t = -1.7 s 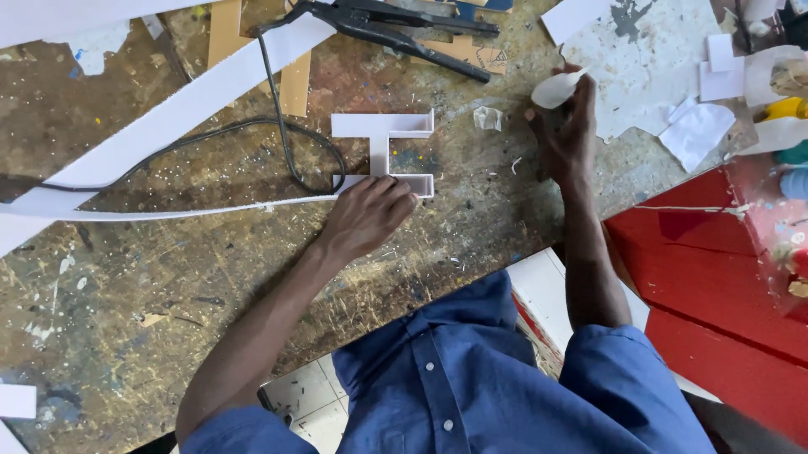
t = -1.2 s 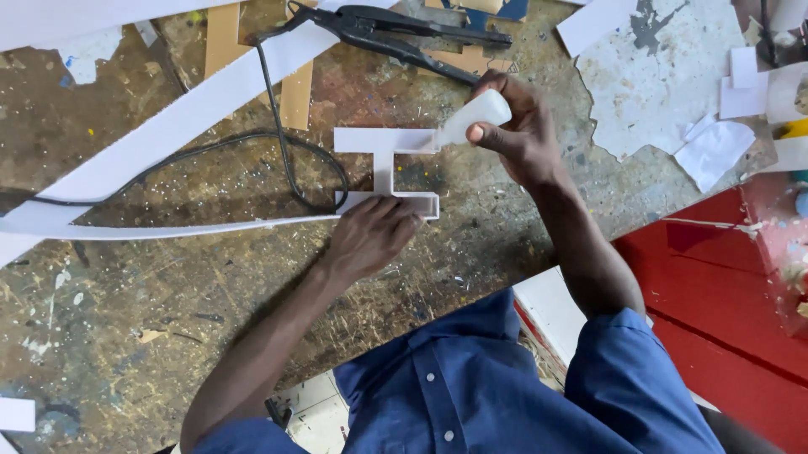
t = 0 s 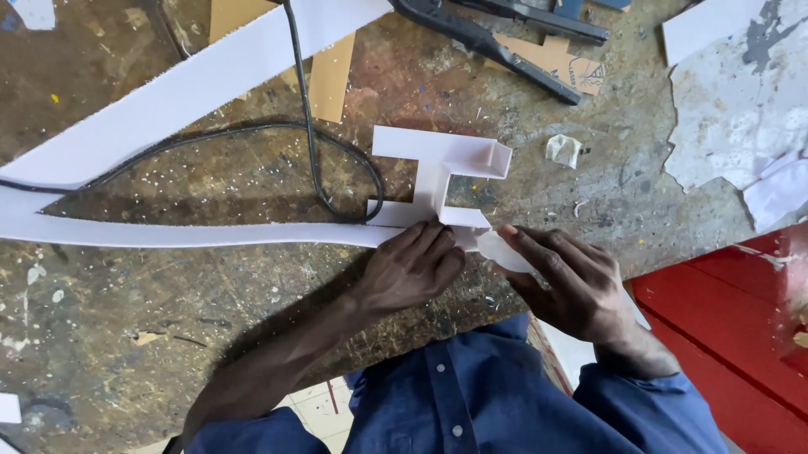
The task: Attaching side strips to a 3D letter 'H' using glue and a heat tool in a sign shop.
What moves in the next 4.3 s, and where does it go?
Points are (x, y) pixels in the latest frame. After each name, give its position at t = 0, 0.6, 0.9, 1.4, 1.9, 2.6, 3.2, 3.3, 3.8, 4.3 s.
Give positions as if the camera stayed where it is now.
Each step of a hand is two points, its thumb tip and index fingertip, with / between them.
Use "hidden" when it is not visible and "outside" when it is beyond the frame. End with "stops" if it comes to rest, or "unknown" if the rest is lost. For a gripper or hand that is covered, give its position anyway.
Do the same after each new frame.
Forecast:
small translucent glue bottle: (502, 250) (493, 243) (489, 245) (490, 247) (578, 235) (679, 144) stops
long white side strip: (221, 235) (231, 235) (233, 234) (229, 235) (233, 239) (211, 250) (216, 256) (217, 252) (208, 249) (213, 260)
left hand: (463, 247)/(446, 257) (454, 248)/(443, 258) (453, 247)/(444, 257) (451, 245)/(445, 257) (448, 242)/(441, 253) (429, 237)/(440, 240) (442, 237)/(440, 240) (442, 240)/(439, 239) (440, 242)/(437, 239) (448, 249)/(448, 240)
right hand: (503, 267)/(499, 231) (489, 253)/(494, 226) (486, 253)/(489, 226) (482, 255)/(472, 232) (590, 245)/(627, 219) (677, 170)/(764, 168) (507, 252)/(484, 245) (507, 249)/(482, 246) (504, 243)/(475, 247) (508, 263)/(482, 261)

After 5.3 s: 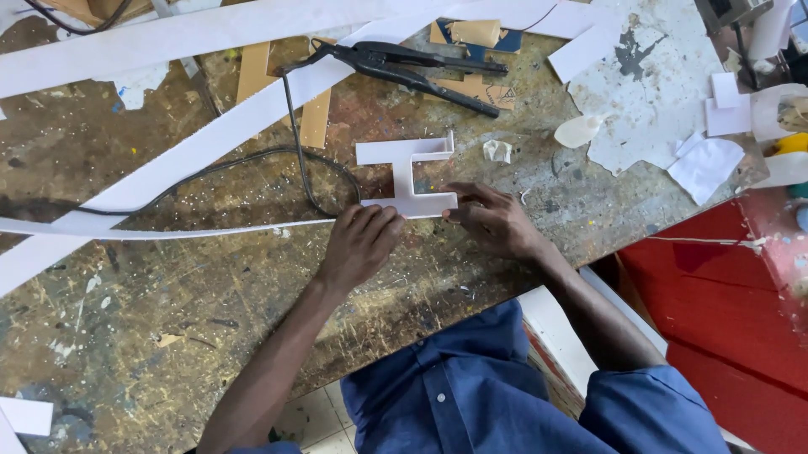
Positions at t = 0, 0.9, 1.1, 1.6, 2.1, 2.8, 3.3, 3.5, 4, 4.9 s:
small translucent glue bottle: (579, 131) (579, 131) (579, 131) (579, 131) (525, 150) (449, 199) (440, 202) (430, 201) (431, 198) (518, 173)
long white side strip: (221, 231) (227, 221) (225, 220) (237, 223) (229, 224) (225, 216) (232, 209) (237, 205) (235, 209) (225, 222)
left hand: (393, 225)/(397, 224) (399, 217)/(393, 229) (403, 215)/(393, 227) (403, 217)/(397, 228) (400, 220)/(397, 227) (402, 220)/(395, 231) (402, 214)/(394, 229) (404, 213)/(394, 227) (405, 217)/(397, 229) (398, 220)/(391, 231)
right hand: (461, 216)/(450, 219) (434, 206)/(438, 204) (424, 208)/(428, 204) (577, 143)/(627, 125) (517, 162)/(534, 127) (443, 199)/(437, 173) (431, 202)/(433, 176) (420, 201)/(423, 179) (421, 197)/(424, 176) (514, 181)/(537, 165)

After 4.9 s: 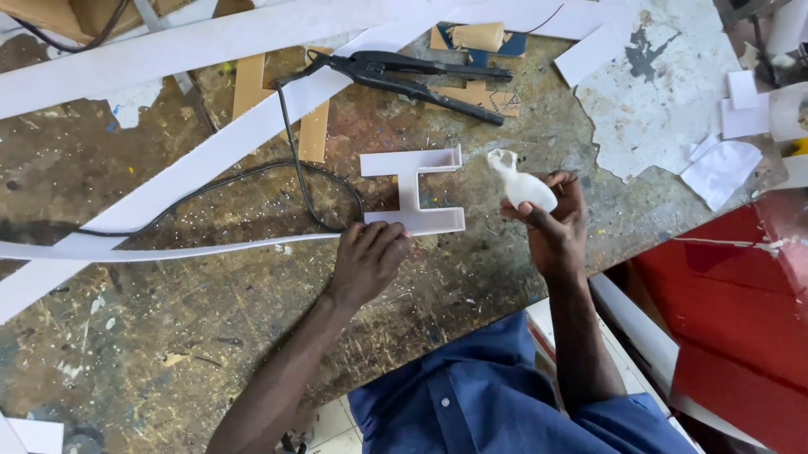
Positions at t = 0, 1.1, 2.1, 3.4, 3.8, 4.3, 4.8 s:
small translucent glue bottle: (526, 189) (569, 154) (569, 154) (558, 149) (497, 188) (419, 195) (423, 195)
white 3D letter H: (409, 192) (424, 187) (427, 189) (426, 188) (428, 189) stops
long white side strip: (227, 247) (213, 257) (219, 260) (232, 258) (241, 253) stops
left hand: (403, 238)/(397, 249) (412, 240)/(419, 229) (387, 247)/(398, 243) (392, 245)/(390, 253) (397, 246)/(389, 256) (402, 254)/(396, 260) (405, 254)/(397, 258)
right hand: (522, 199)/(547, 180) (444, 226)/(442, 225) (454, 229)/(451, 228) (545, 154)/(565, 116) (477, 209)/(491, 175) (407, 200)/(400, 168) (408, 200)/(406, 174)

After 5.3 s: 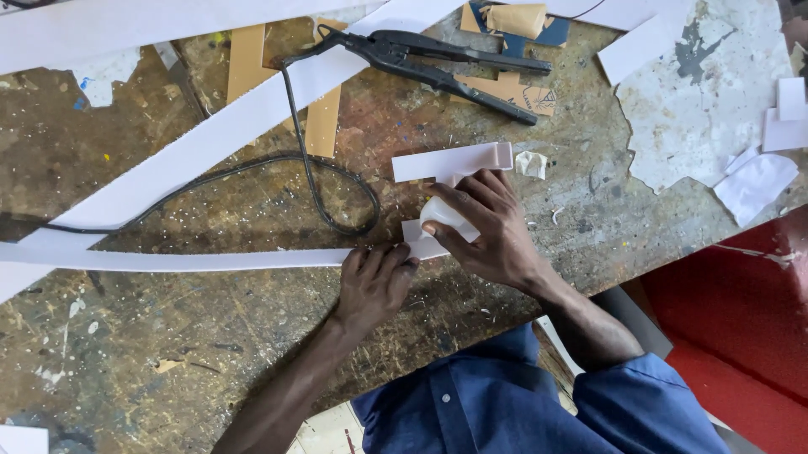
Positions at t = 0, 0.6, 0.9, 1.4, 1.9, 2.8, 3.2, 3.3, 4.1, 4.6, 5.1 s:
small translucent glue bottle: (446, 218) (461, 219) (464, 223) (451, 229) (447, 230) (457, 234) (577, 178) (611, 180) (634, 141) stops
white 3D letter H: (452, 197) (453, 200) (454, 202) (454, 201) (454, 199) (456, 203) (456, 202) (457, 203) (461, 213) (458, 207) (455, 207)
long white side strip: (246, 260) (240, 261) (237, 264) (234, 264) (228, 262) (224, 265) (218, 268) (219, 272) (211, 287) (218, 274) (227, 270)
right hand: (427, 222)/(424, 192) (447, 225)/(442, 202) (450, 228)/(448, 205) (435, 230)/(431, 206) (429, 235)/(430, 206) (442, 240)/(443, 215) (578, 198)/(614, 172) (590, 196)/(629, 161) (481, 257)/(475, 250) (461, 251)/(458, 250) (457, 250)/(455, 248)

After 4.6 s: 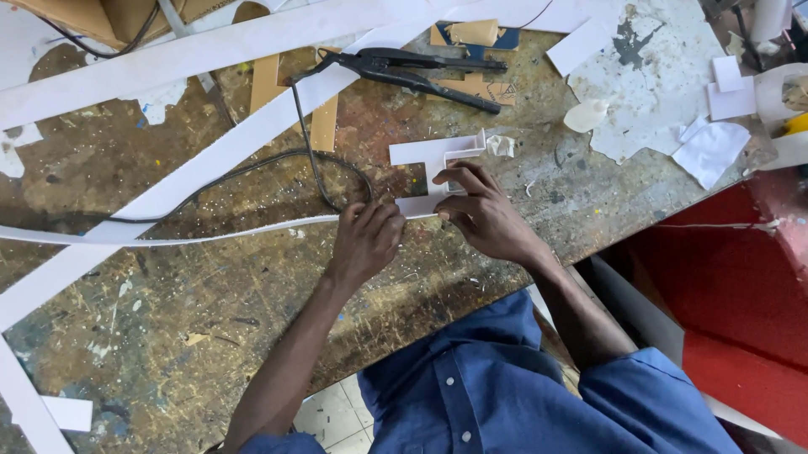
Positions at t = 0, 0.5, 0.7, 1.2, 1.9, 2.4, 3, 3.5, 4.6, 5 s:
white 3D letter H: (437, 177) (433, 175) (429, 171) (427, 167) (427, 175) (436, 168) (432, 156) (436, 156) (438, 145) (437, 144)
long white side strip: (240, 233) (247, 229) (245, 227) (236, 231) (212, 243) (221, 246) (230, 248) (247, 250) (267, 246) (267, 244)
black corded heat tongs: (404, 69) (404, 69) (404, 69) (404, 69) (408, 72) (384, 33) (470, 183) (487, 193) (452, 201) (454, 204)
left hand: (398, 224)/(400, 226) (401, 220)/(398, 227) (404, 220)/(401, 225) (408, 221)/(404, 225) (406, 233)/(402, 235) (399, 224)/(408, 211) (412, 223)/(406, 214) (416, 217)/(406, 215) (413, 220)/(409, 180) (411, 221)/(407, 177)
right hand: (442, 214)/(440, 213) (437, 212)/(436, 211) (437, 206)/(434, 205) (420, 159)/(416, 132) (388, 116)/(381, 70) (372, 90)/outside (436, 220)/(440, 186) (436, 229)/(442, 153) (417, 220)/(417, 165) (418, 222)/(419, 169)

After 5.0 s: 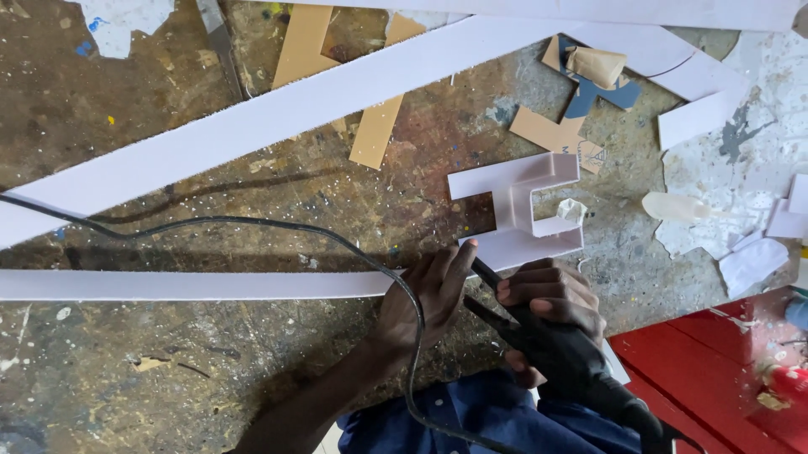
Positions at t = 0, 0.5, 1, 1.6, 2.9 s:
black corded heat tongs: (555, 347) (548, 354) (542, 355) (543, 356) (557, 367)
right hand: (516, 372)/(535, 307) (512, 375)/(534, 314) (507, 373)/(528, 311) (509, 378)/(533, 314) (506, 379)/(518, 306)

